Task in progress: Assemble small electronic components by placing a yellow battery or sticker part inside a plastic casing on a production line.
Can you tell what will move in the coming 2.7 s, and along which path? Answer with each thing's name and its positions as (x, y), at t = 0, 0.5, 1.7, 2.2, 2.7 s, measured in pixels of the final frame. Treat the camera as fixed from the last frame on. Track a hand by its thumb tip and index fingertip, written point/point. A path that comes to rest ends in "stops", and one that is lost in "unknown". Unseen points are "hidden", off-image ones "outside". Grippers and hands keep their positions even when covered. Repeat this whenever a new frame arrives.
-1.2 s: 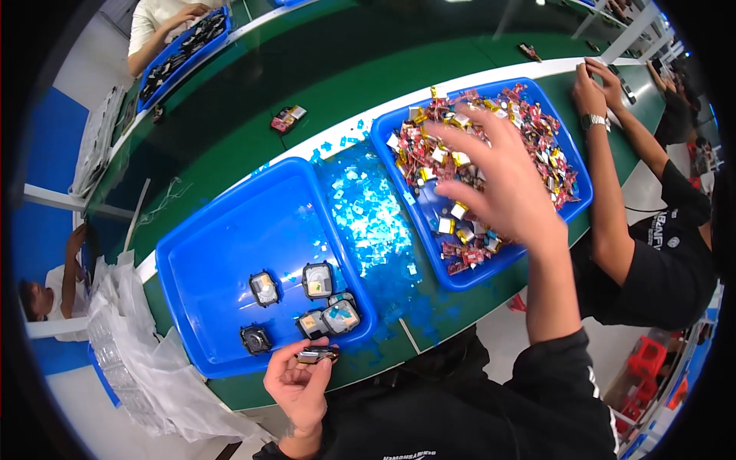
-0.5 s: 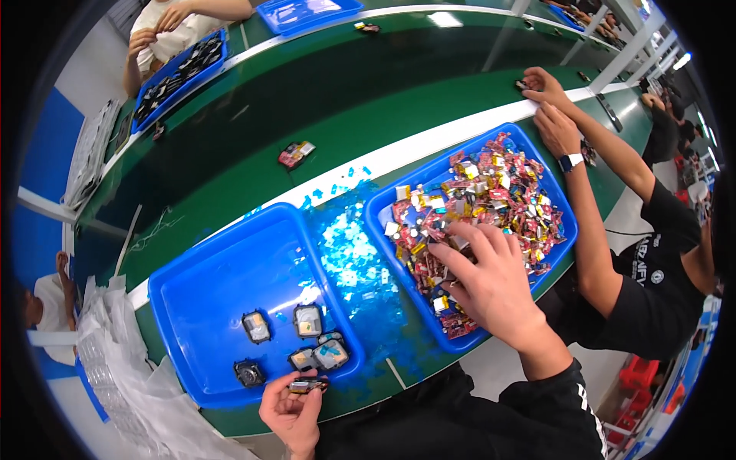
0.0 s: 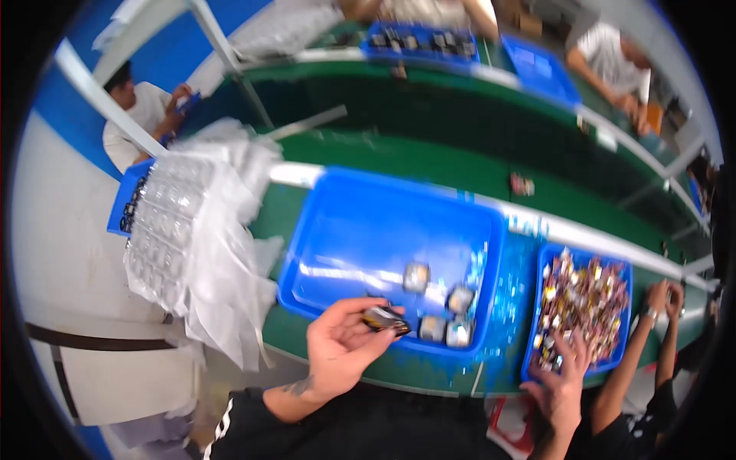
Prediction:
black plastic casing with circuit board and battery: (385, 320) hidden (340, 327) (338, 332) (322, 352)
right hand: (529, 393)/(540, 376) (498, 285)/(514, 267) outside outside unknown

